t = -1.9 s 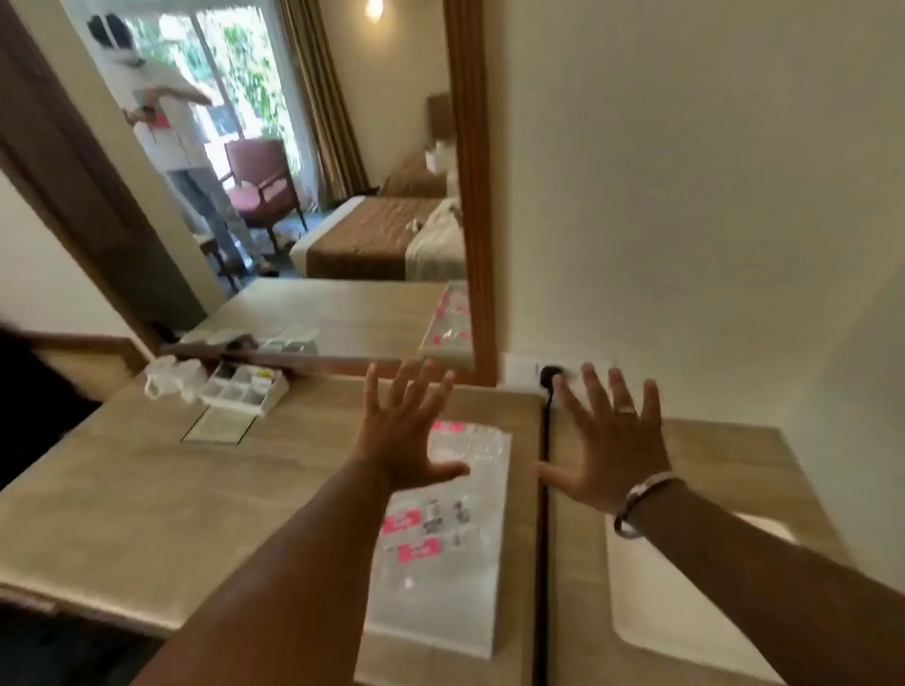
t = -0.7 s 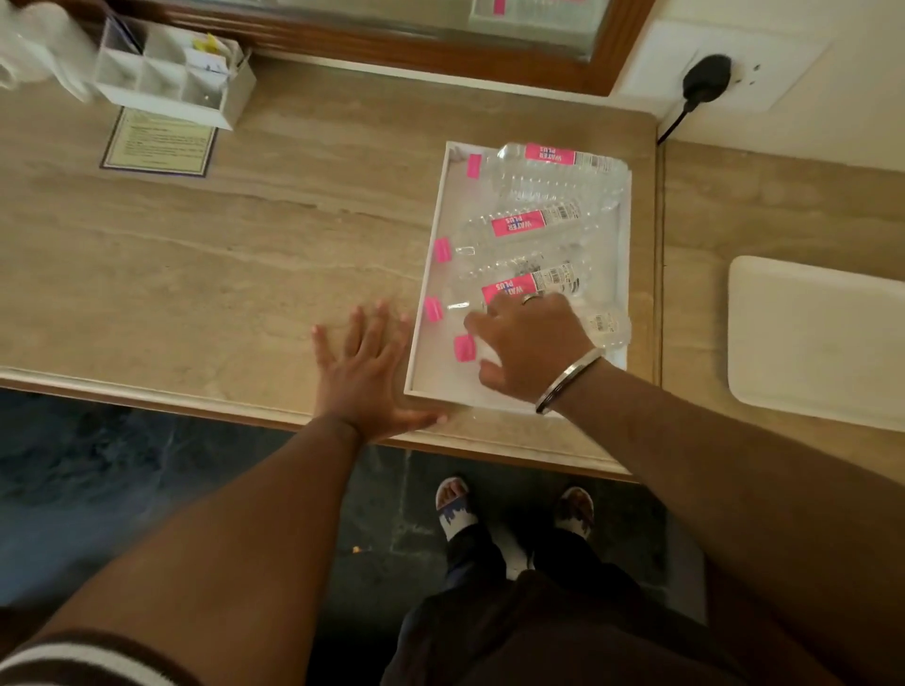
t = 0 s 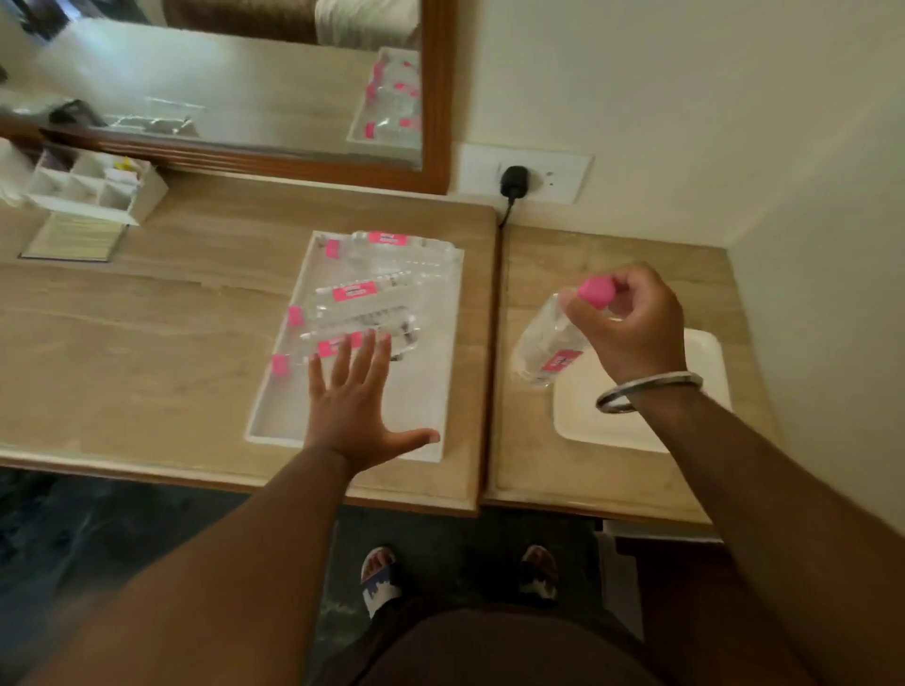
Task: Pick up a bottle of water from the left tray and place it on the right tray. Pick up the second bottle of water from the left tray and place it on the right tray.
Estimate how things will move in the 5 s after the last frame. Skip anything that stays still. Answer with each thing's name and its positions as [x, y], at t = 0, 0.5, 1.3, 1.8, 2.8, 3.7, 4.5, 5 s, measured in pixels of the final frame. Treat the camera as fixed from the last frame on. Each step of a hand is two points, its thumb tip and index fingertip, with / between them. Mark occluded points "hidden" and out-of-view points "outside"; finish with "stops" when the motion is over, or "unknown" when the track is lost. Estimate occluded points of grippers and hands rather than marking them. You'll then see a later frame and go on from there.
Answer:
clear water bottle with pink cap: [557, 337] [681, 333] [654, 337] stops
clear water bottle with pink cap: [348, 344] [348, 344] [348, 344] [348, 344] [367, 349] [432, 359] [761, 367] [718, 344]
left hand: [435, 432]/[382, 333] [611, 469]/[540, 380] [599, 462]/[540, 380] [573, 484]/[536, 386] [253, 468]/[248, 373] [287, 452]/[269, 344] [613, 485]/[549, 388] [615, 471]/[544, 392]
right hand: [565, 296]/[592, 293] [690, 305]/[716, 300] [665, 307]/[694, 299] [612, 385]/[658, 370] [299, 369]/[305, 368] [400, 306]/[461, 329] [777, 328]/[810, 328] [725, 304]/[758, 309]

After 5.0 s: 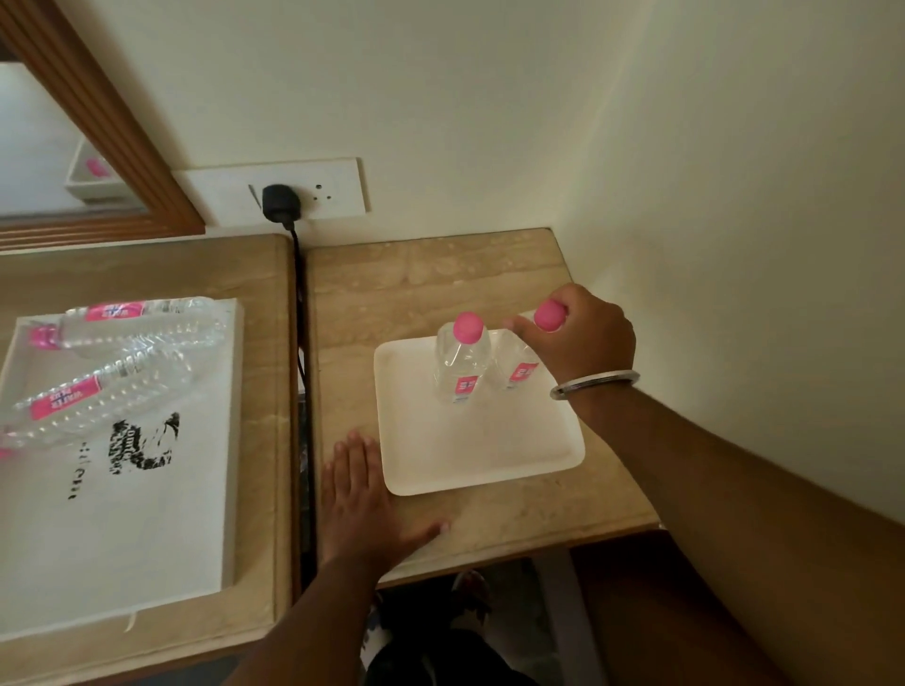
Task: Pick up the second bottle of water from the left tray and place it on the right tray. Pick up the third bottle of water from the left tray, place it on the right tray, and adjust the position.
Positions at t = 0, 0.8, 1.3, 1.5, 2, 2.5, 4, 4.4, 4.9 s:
clear water bottle with pink cap: [88, 396] [88, 396] [88, 396] [88, 396] [64, 402] [117, 410] [495, 431] [514, 435] [519, 440]
left hand: [452, 523]/[369, 443] [347, 553]/[269, 446] outside outside outside outside [436, 545]/[363, 452] [441, 526]/[359, 426] [460, 390]/[396, 307]
right hand: [506, 315]/[546, 309] [390, 479]/[425, 426] [33, 501]/[7, 412] [13, 479]/outside outside [21, 371]/[102, 362] [480, 408]/[528, 390] [495, 416]/[535, 390] [540, 387]/[571, 350]

